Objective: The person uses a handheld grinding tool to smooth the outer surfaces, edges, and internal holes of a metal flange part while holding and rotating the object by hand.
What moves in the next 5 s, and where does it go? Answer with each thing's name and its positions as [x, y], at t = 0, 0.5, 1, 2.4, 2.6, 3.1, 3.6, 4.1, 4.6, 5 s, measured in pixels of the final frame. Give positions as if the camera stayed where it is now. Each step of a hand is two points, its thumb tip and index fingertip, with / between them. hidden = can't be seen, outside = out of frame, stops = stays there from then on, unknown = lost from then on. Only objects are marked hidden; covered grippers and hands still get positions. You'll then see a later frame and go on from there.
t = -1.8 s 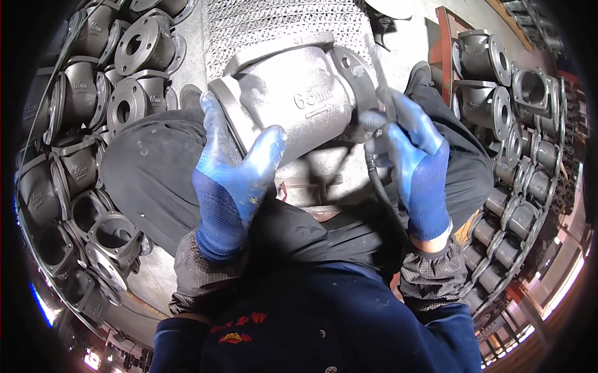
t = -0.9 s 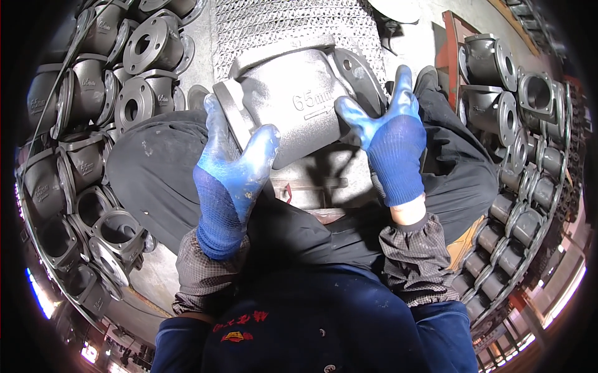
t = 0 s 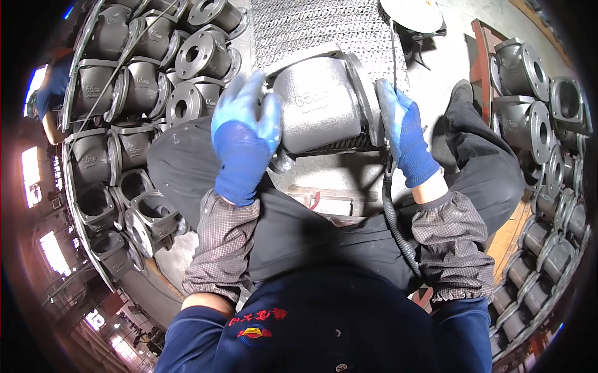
gray flanged metal valve body: [318, 103] [294, 90] [315, 107] [300, 94] [311, 81] [297, 82] [304, 92] stops
long flat metal file: [393, 84] [401, 75] [395, 79] [393, 50] [404, 46] [381, 67] [386, 92] [428, 94] [475, 110] [492, 79]
pencil grinder with black corrugated hose: [388, 177] [388, 177] [388, 177] [388, 177] [388, 177] [388, 177] [388, 177] [388, 177] [416, 171] [468, 126]
left hand: [276, 95]/[266, 75] [364, 120]/[358, 103] [210, 94]/[214, 81] [223, 58]/[238, 47] [236, 51]/[244, 36] [225, 54]/[239, 50] [243, 106]/[243, 83] [344, 166]/[337, 175] [429, 155]/[432, 162] [480, 172]/[471, 160]
right hand: [384, 82]/[373, 87] [385, 84]/[372, 87] [383, 86]/[374, 84] [381, 49]/[363, 47] [393, 46]/[375, 50] [366, 41]/[360, 48] [373, 74]/[365, 60] [425, 47]/[400, 60] [478, 77]/[453, 80] [480, 91]/[471, 80]

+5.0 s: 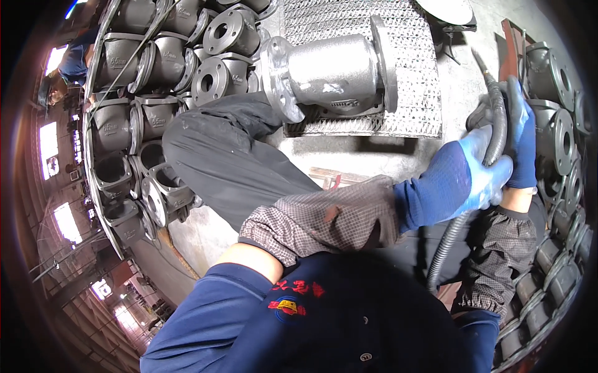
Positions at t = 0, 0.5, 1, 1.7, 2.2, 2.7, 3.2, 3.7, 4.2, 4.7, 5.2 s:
long flat metal file: [523, 79] [414, 116] [314, 127] [329, 117] [327, 113] [322, 105] [323, 111] [325, 112] [324, 114] [323, 112] [322, 107]
pencil grinder with black corrugated hose: [498, 117] [367, 129] [302, 135] [305, 137] [306, 133] [302, 124] [300, 132] [304, 132] [304, 133] [305, 134] [305, 127]
left hand: [506, 168]/[499, 156] [304, 84]/[350, 85] [303, 97]/[336, 99] [308, 94]/[332, 102] [320, 105]/[332, 100] [308, 90]/[329, 95] [305, 92]/[332, 100] [315, 94]/[332, 96] [315, 97]/[330, 99] [316, 99]/[332, 99] [309, 90]/[330, 94]
right hand: [511, 89]/[503, 77] [369, 141]/[362, 129] [313, 145]/[330, 140] [314, 127]/[303, 142] [315, 121]/[305, 148] [309, 117]/[302, 143] [308, 115]/[297, 144] [312, 115]/[301, 141] [312, 118]/[302, 137] [312, 125]/[304, 140] [311, 107]/[299, 139]

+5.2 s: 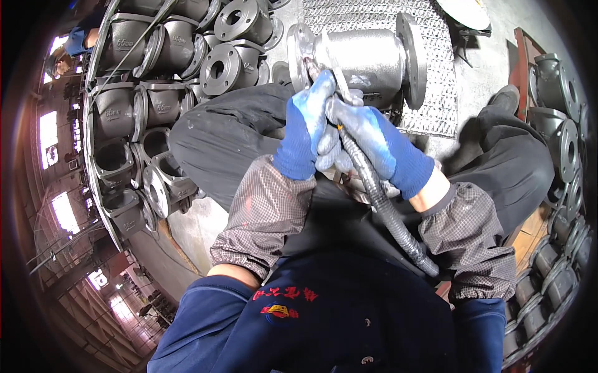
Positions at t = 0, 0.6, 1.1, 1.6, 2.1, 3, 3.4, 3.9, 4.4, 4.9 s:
long flat metal file: [347, 99] [347, 109] [344, 114] [344, 108] [391, 104] [369, 84] [343, 102] [343, 111] [337, 96] [332, 94]
pencil grinder with black corrugated hose: [335, 117] [337, 132] [334, 134] [339, 129] [376, 109] [384, 171] [408, 149] stops
left hand: [333, 80]/[352, 86] [335, 101]/[355, 111] [339, 119]/[346, 105] [328, 89]/[357, 104] [350, 77]/[390, 95] [380, 184]/[389, 193] [278, 57]/[294, 51] [303, 71]/[306, 54] [309, 71]/[314, 59] [297, 69]/[305, 55]
right hand: [336, 98]/[321, 130] [334, 123]/[324, 148] [332, 116]/[318, 149] [329, 114]/[313, 131] [365, 116]/[358, 143] [364, 89]/[367, 64] [352, 124]/[349, 93] [349, 133]/[347, 97] [355, 141]/[346, 95] [345, 136]/[336, 96]

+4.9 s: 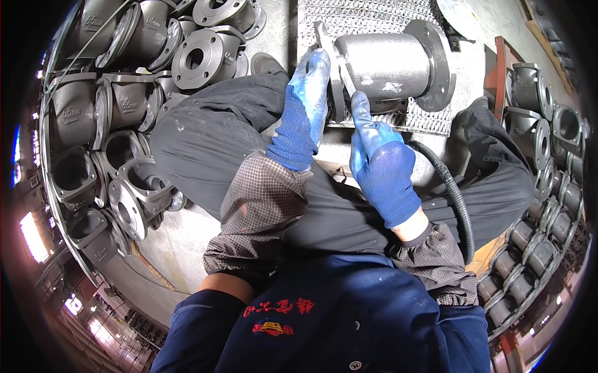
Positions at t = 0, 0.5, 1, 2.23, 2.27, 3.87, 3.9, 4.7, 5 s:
gray flanged metal valve body: [383, 67] [382, 70] [389, 71] [407, 59] [408, 58] [355, 61] [355, 61] [359, 60] [362, 60]
long flat metal file: [353, 93] [459, 132] [480, 109] [431, 116] [433, 117] [420, 93] [419, 93] [432, 119] [427, 110]
left hand: [314, 61]/[317, 48] [352, 67]/[336, 44] [290, 50]/[289, 43] [391, 43]/[379, 16] [394, 43]/[378, 15] [282, 19]/[294, 15] [282, 19]/[295, 15] [289, 17]/[303, 14] [293, 16]/[305, 13]
right hand: [362, 138]/[361, 96] [456, 114]/[462, 74] [490, 82]/[482, 61] [434, 64]/[431, 52] [434, 64]/[432, 51] [425, 116]/[416, 90] [423, 116]/[416, 90] [434, 117]/[424, 92] [427, 111]/[420, 85]

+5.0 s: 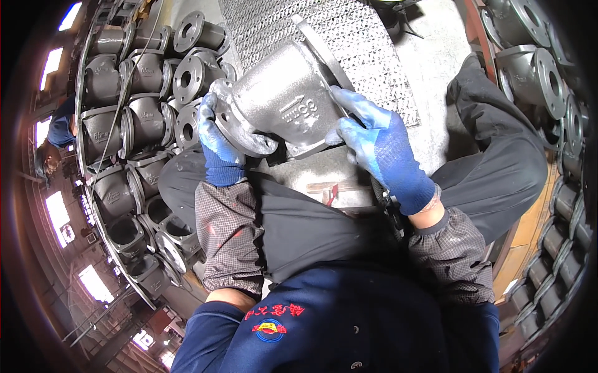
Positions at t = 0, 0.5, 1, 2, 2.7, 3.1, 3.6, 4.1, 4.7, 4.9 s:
long flat metal file: [348, 119] [321, 106] [350, 121] [337, 107] [334, 107] [332, 104] [337, 110] [333, 107] [354, 74] [345, 65]
left hand: [205, 101]/[220, 86] [207, 100]/[223, 83] [203, 102]/[219, 87] [208, 101]/[225, 84] [204, 104]/[218, 87] [205, 102]/[224, 86] [207, 102]/[221, 86] [212, 97]/[226, 83] [204, 86]/[212, 77] [211, 64]/[225, 60]
right hand: [343, 123]/[334, 96] [337, 136]/[329, 103] [353, 125]/[340, 96] [347, 124]/[334, 96] [344, 137]/[339, 105] [341, 125]/[330, 96] [345, 130]/[335, 100] [340, 131]/[330, 102] [330, 43]/[324, 33] [323, 30]/[323, 27]

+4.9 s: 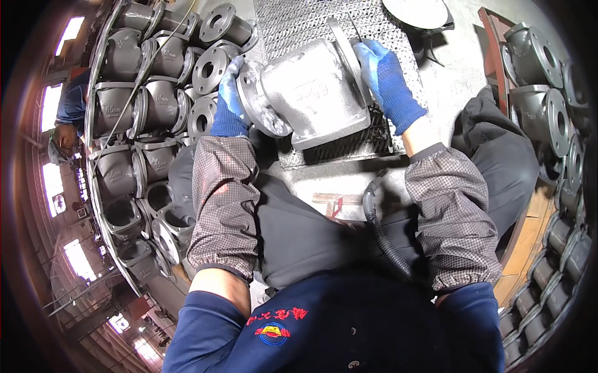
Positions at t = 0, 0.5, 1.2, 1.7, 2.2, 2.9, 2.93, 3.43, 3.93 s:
gray flanged metal valve body: [308, 91] [325, 92] [305, 88] [324, 88] [321, 92] [322, 110] [327, 107] [318, 103] [300, 112]
long flat metal file: [372, 82] [373, 81] [385, 72] [395, 65] [389, 80] [400, 145] [404, 144] [394, 142] [375, 134]
left hand: [241, 58]/[255, 57] [328, 64]/[295, 32] [349, 119]/[349, 96] [210, 100]/[235, 92] [249, 82]/[270, 72] [259, 101]/[256, 78] [262, 97]/[260, 75] [252, 87]/[253, 71] [224, 94]/[237, 85]
right hand: [357, 45]/[356, 42] [362, 43]/[359, 45] [363, 42]/[361, 45] [382, 53]/[380, 52] [378, 59]/[374, 54] [382, 66]/[364, 69] [386, 66]/[368, 70] [376, 65]/[359, 71] [357, 67]/[343, 79]

